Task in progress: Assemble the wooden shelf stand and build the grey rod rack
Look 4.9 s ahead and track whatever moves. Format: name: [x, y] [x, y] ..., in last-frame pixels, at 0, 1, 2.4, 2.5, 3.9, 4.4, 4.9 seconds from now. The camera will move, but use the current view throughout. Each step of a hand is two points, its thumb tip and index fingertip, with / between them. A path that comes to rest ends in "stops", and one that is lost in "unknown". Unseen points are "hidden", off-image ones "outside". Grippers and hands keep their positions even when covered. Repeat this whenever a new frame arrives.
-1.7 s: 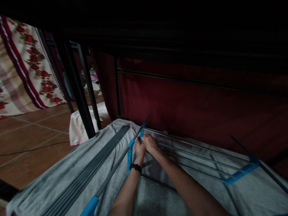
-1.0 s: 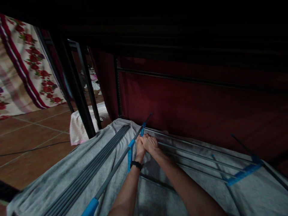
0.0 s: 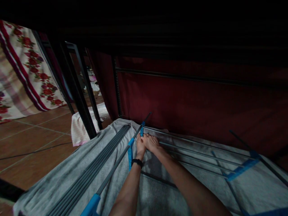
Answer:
grey metal rod: [187, 151] [180, 149] [190, 149] [189, 149] [178, 152] [179, 164] [178, 173]
left hand: [145, 137]/[144, 136] [144, 139]/[144, 132] [163, 144]/[158, 144] [163, 144]/[158, 143] [161, 151]/[156, 151] [159, 161]/[154, 160] [158, 171]/[153, 166]
right hand: [143, 138]/[144, 138] [195, 153]/[189, 149] [254, 162]/[243, 161] [251, 159]/[242, 160] [247, 158]/[240, 159] [249, 184]/[241, 181] [243, 201]/[241, 199]

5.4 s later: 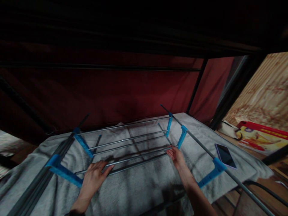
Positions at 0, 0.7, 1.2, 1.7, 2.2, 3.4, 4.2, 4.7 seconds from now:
grey metal rod: [131, 158] [133, 159] [134, 159] [135, 159] [136, 158] stops
left hand: [112, 168]/[109, 166] [113, 167]/[111, 166] [114, 168]/[114, 169] [88, 182]/[88, 178] [82, 175]/[82, 174] [83, 177]/[82, 176] [84, 174]/[84, 175] [84, 172]/[83, 174]
right hand: [172, 147]/[172, 147] [172, 149]/[171, 150] [145, 161]/[142, 156] [140, 161]/[131, 160] [139, 161]/[132, 161] [140, 162]/[134, 161] [123, 168]/[115, 166] [123, 167]/[115, 166]

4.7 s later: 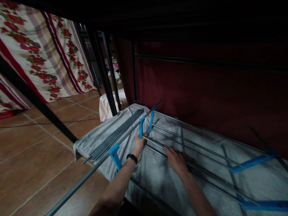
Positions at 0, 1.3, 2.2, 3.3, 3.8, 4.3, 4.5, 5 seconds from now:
right hand: [170, 155]/[164, 148] [167, 153]/[163, 149] [175, 159]/[176, 155] [183, 163]/[183, 158] [194, 167]/[198, 169] [193, 167]/[198, 169] [194, 168]/[198, 170] [190, 167]/[192, 168]

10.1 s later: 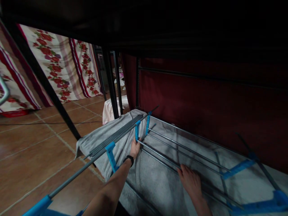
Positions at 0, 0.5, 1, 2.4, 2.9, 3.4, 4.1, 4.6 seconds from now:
right hand: [179, 170]/[181, 170] [178, 171]/[181, 170] [188, 180]/[189, 174] [234, 197]/[235, 200] [236, 197]/[235, 201] [230, 213]/[236, 208] [183, 172]/[187, 174] [190, 177]/[185, 173]

